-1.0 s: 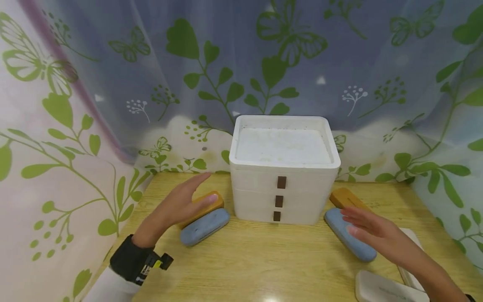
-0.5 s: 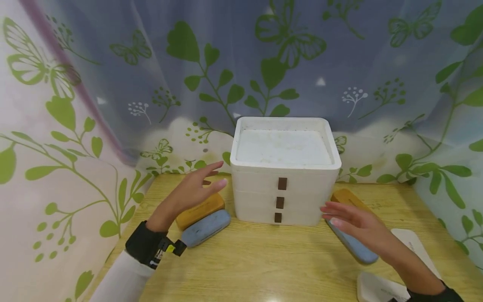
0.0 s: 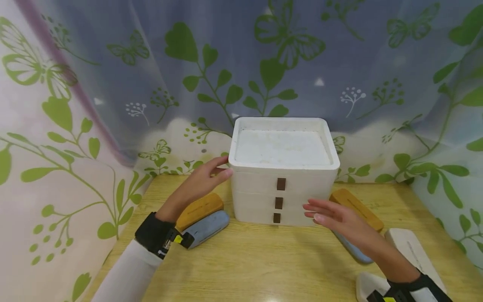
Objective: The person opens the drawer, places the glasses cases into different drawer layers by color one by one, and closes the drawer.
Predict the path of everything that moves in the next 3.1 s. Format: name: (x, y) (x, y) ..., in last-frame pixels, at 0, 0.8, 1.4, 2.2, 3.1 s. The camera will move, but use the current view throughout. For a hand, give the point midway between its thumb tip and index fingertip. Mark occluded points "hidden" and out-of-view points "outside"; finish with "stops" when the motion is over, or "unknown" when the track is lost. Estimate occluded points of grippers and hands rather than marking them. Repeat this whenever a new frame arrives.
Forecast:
left hand: (233, 162) (238, 151) (238, 147) (239, 140) (241, 139)
right hand: (308, 204) (298, 194) (291, 191) (286, 190) (279, 187)

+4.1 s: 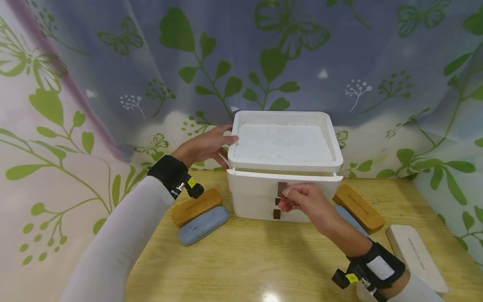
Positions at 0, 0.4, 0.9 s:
white plastic drawer with brown tab: (283, 184) (284, 190) (284, 196)
right hand: (281, 194) (280, 202) (280, 208)

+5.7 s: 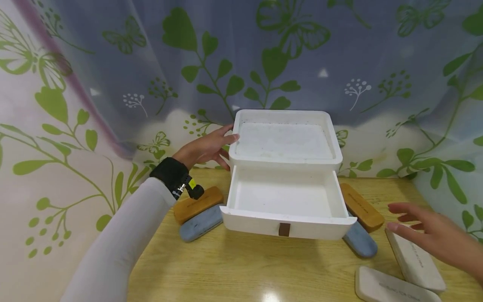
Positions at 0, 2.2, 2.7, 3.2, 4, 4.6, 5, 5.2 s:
white glasses case: (415, 258) hidden hidden (419, 239) (408, 210) (398, 191) (383, 181) hidden

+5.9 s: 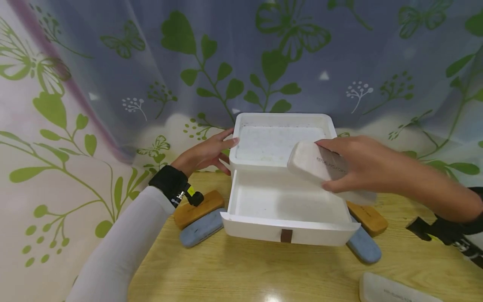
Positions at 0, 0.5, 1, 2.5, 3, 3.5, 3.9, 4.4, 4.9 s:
white glasses case: (330, 172) (312, 178) (299, 185) (286, 193) stops
right hand: (315, 164) (293, 172) (282, 181) (273, 190) (273, 188) (280, 191) (293, 189) (321, 185) (354, 186)

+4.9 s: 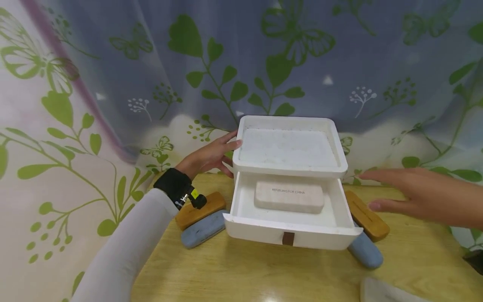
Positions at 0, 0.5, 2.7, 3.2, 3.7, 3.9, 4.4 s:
white glasses case: (397, 294) (397, 294) hidden (405, 293) (421, 260) (430, 243) (392, 202)
right hand: (356, 190) (378, 215) unknown

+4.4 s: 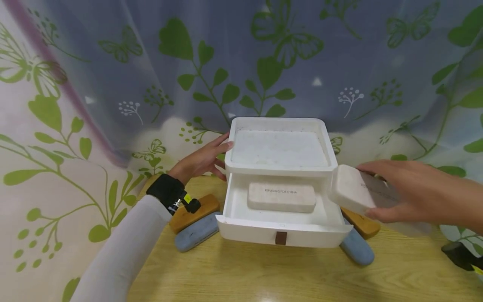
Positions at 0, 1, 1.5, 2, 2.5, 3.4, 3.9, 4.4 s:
white glasses case: (377, 199) (310, 196) (299, 204) (292, 207) (290, 207) (289, 209) stops
right hand: (354, 189) (288, 190) (276, 197) (272, 201) (272, 203) (277, 211) stops

